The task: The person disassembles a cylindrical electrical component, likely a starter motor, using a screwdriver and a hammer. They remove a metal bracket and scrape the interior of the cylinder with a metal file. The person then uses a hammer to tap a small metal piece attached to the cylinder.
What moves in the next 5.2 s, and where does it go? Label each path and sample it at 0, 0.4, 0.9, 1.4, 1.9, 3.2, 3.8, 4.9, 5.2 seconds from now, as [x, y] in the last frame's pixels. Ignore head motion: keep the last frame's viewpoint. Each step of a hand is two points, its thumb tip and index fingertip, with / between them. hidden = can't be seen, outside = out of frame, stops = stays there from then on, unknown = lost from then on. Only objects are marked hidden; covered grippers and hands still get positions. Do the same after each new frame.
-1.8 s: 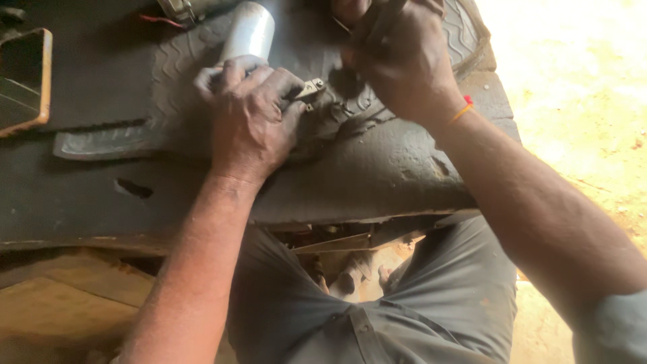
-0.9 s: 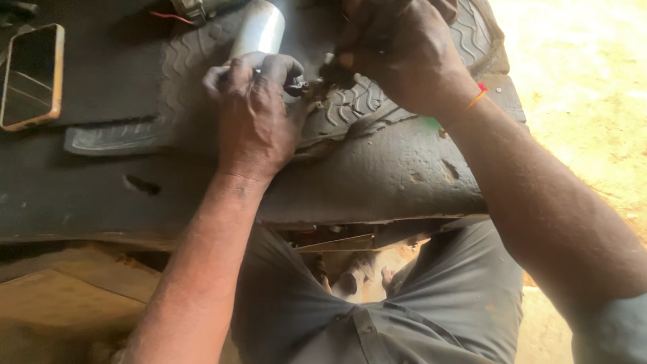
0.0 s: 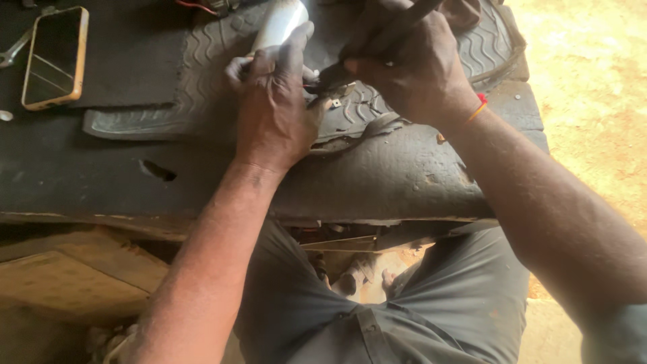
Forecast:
dark metal hammer: [382, 38] [387, 58] [451, 11] [465, 10] [449, 13] [479, 12] [457, 15] [430, 41] [462, 25]
white cylindrical motor: [278, 35] [279, 38] [291, 38] [298, 51] [294, 25] [294, 13] stops
small beige terminal connector with red wire: [332, 95] [331, 95] [343, 91] [325, 18] outside outside outside outside outside
left hand: [328, 102]/[308, 22] [327, 96]/[310, 24] [353, 101]/[333, 84] [327, 32]/[325, 9] outside outside outside outside outside
right hand: [356, 66]/[358, 59] [359, 82]/[364, 74] [418, 38]/[424, 31] [421, 19]/[442, 10] [404, 29]/[418, 27] outside [390, 4]/[405, 1] [381, 24]/[390, 25] [385, 16]/[392, 17]

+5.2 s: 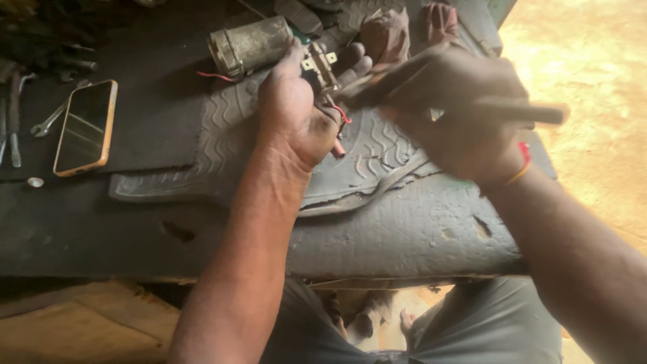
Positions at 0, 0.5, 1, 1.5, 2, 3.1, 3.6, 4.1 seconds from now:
dark metal hammer: [450, 104] [423, 99] [476, 53] [524, 27] [517, 21] [528, 21] [462, 62] hidden
small beige terminal connector with red wire: [320, 67] [318, 64] [343, 77] [354, 79] [373, 90] [362, 99] [367, 106] [367, 104]
left hand: [292, 38]/[335, 38] [297, 42]/[339, 40] [314, 40]/[340, 53] [389, 86]/[377, 72] [386, 117]/[385, 91] [395, 107]/[369, 115] [395, 114]/[374, 122] [393, 113]/[371, 125]
right hand: [378, 98]/[385, 100] [366, 103]/[376, 96] [417, 53]/[439, 46] [496, 16]/[500, 15] [499, 29]/outside [486, 54]/[507, 38] [458, 64]/[452, 77] unknown

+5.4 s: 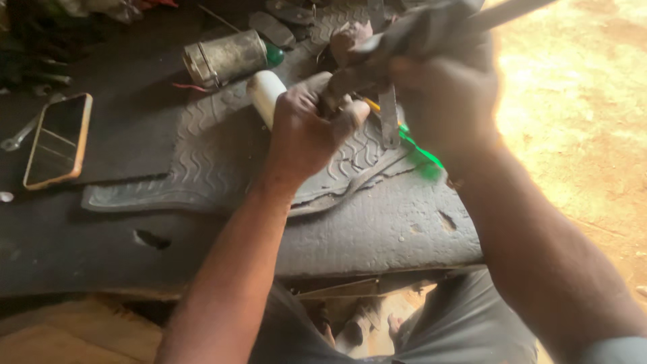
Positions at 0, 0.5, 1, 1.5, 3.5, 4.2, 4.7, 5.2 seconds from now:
dark metal hammer: [435, 42] [453, 22] [399, 46] [379, 62] hidden [376, 108] [363, 96] [390, 74]
small beige terminal connector with red wire: [337, 101] [333, 78] [330, 83] [342, 89] [366, 144] [362, 146] [359, 140] [356, 134]
left hand: [361, 110]/[345, 113] [319, 70]/[343, 70] [324, 78]/[340, 79] [337, 83]/[352, 88] [361, 160]/[361, 126] [353, 150]/[345, 98] [349, 148]/[339, 87] [285, 79]/[270, 61]
right hand: [421, 60]/[433, 35] [429, 37]/[445, 5] [379, 63]/[397, 38] [362, 85]/[374, 74] unknown

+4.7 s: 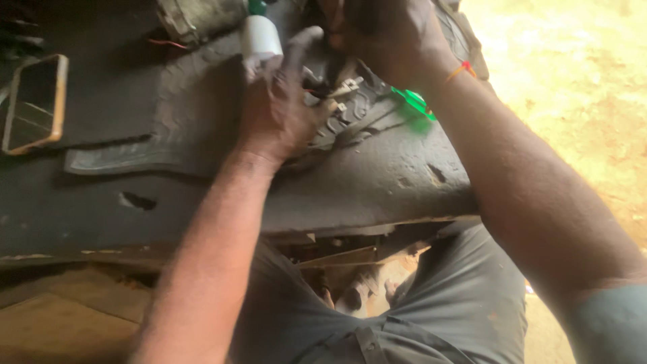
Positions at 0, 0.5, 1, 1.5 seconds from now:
dark metal hammer: [346, 42] [373, 14] [346, 18] [309, 21]
small beige terminal connector with red wire: [343, 92] [339, 85] [323, 50] hidden
left hand: [333, 101]/[317, 29] [259, 23]/[242, 5] [260, 29]/[237, 9] [246, 44]/[231, 37]
right hand: [337, 21]/[341, 19] outside [338, 69]/[343, 50] [312, 78]/[322, 61]

